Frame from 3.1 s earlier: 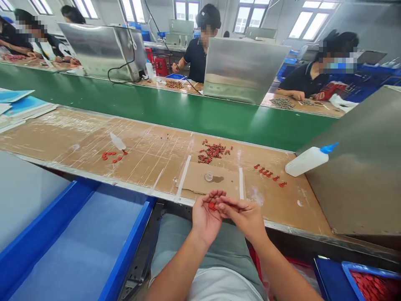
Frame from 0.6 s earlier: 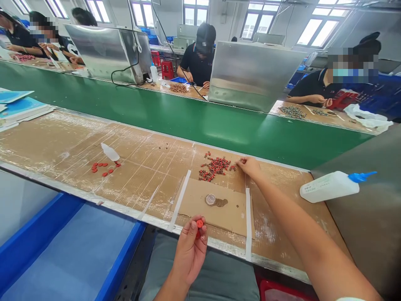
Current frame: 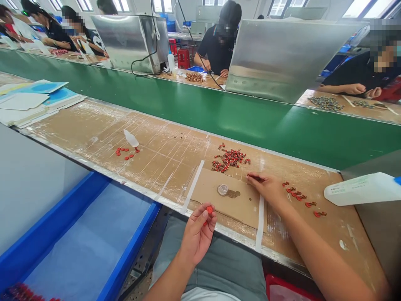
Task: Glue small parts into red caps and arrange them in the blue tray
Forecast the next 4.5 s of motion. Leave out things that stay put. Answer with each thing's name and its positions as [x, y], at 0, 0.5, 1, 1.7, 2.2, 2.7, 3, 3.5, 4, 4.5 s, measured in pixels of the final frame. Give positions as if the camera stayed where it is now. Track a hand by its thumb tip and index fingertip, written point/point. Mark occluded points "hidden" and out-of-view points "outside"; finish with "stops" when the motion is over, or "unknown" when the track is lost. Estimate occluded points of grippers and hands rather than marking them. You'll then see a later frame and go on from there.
red round cap: [210, 210] [210, 213] [211, 210] [216, 208] [215, 208] [216, 206] [221, 212] [223, 218] stops
small red and black figure part: [248, 176] [244, 180] [234, 182] [228, 185] [226, 185] [233, 185] [230, 209] [232, 215] stops
left hand: [206, 212]/[206, 204] [209, 217]/[208, 208] [209, 213]/[208, 206] [215, 209]/[217, 204] [213, 209]/[215, 204] [214, 208]/[216, 203] [220, 213]/[222, 207] [223, 221]/[224, 213] stops
right hand: [248, 175]/[247, 173] [246, 182]/[245, 179] [236, 184]/[236, 179] [230, 188]/[228, 185] [228, 188]/[226, 186] [235, 188]/[237, 184] [232, 213]/[236, 205] [233, 219]/[237, 210] [233, 220]/[237, 212] [231, 222]/[237, 214]

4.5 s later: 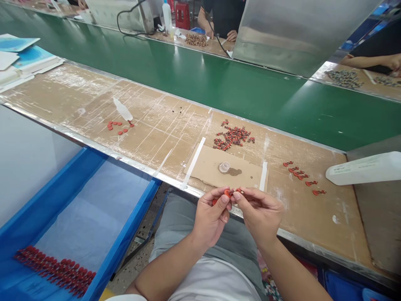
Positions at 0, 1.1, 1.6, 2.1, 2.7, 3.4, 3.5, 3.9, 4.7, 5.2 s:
red round cap: [227, 193] [229, 195] [229, 197] [231, 199] [235, 202] [237, 201] [238, 201] [240, 205] [268, 208] [328, 203]
small red and black figure part: [236, 191] [237, 193] [237, 196] [238, 198] [244, 201] [246, 197] [246, 198] [247, 199] [275, 200] [335, 202]
red round cap: [215, 201] [215, 203] hidden hidden hidden [221, 206] [221, 206] [223, 208] [251, 204] [255, 206]
left hand: [227, 196]/[227, 190] [228, 198]/[228, 192] [230, 201]/[228, 192] [232, 205]/[230, 193] [239, 209]/[234, 196] [242, 209]/[234, 196] [243, 210]/[235, 197] [242, 211]/[235, 201] [271, 210]/[262, 202] [254, 194]/[262, 198]
right hand: [234, 197]/[241, 190] [234, 198]/[241, 193] [235, 200]/[240, 195] [237, 203]/[243, 198] [241, 206]/[249, 202] [242, 202]/[249, 195] [243, 203]/[249, 195] [244, 203]/[248, 195] [273, 203]/[267, 197] [330, 203]/[335, 202]

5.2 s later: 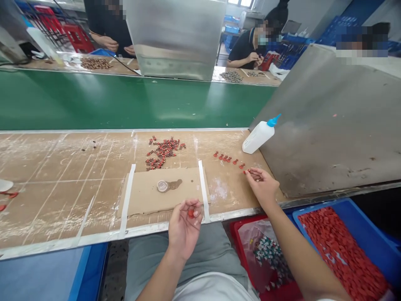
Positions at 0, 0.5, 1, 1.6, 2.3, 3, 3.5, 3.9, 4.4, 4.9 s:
red round cap: [191, 213] [191, 211] [193, 218] [185, 220] [163, 219] [161, 215] [160, 218] [160, 220] [159, 224] hidden
small red and black figure part: hidden hidden hidden hidden [184, 145] [179, 169] [176, 194] [178, 199] [171, 206] [176, 200]
left hand: [188, 201]/[194, 201] [186, 200]/[196, 193] [184, 202]/[201, 192] [182, 216]/[189, 210] [159, 218]/[162, 213] [159, 203]/[168, 200] [175, 205]/[183, 204] [174, 210]/[179, 205] [174, 210]/[178, 215] [174, 211]/[180, 209]
right hand: [247, 172]/[251, 169] [249, 171]/[254, 166] [195, 224]/[195, 212] [190, 222]/[186, 211] [184, 145]/[184, 140] [177, 167]/[179, 162] [176, 201]/[177, 189] [176, 205]/[178, 191] [175, 212]/[173, 198] [178, 206]/[180, 196]

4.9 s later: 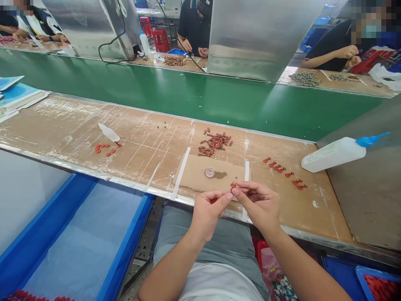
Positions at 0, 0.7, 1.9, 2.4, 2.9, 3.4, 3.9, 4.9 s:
small red and black figure part: [233, 186] [233, 189] [235, 191] [233, 189] [234, 190] [235, 189] [226, 196] [232, 191]
left hand: [232, 194]/[234, 195] [232, 195]/[232, 202] [232, 197]/[230, 204] [228, 194]/[231, 200] [229, 196]/[232, 201] [219, 192]/[226, 192] [218, 196]/[220, 184] [219, 197]/[215, 186]
right hand: [233, 192]/[236, 184] [234, 195]/[238, 182] [235, 197]/[236, 182] [234, 194]/[234, 184] [233, 195]/[235, 187] [233, 195]/[237, 187] [224, 202]/[226, 193] [230, 195]/[232, 189]

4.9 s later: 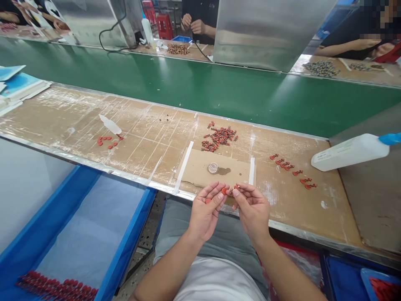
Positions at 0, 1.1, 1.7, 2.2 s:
red round cap: [224, 191] [222, 192] [218, 191] [207, 187]
small red and black figure part: [236, 188] [230, 187] [226, 185] [224, 166]
left hand: [222, 194]/[218, 183] [220, 193]/[219, 189] [218, 194]/[216, 188] [208, 188]/[206, 184]
right hand: [234, 192]/[236, 186] [230, 191]/[232, 185] [226, 189]/[227, 180] [224, 169]/[226, 163]

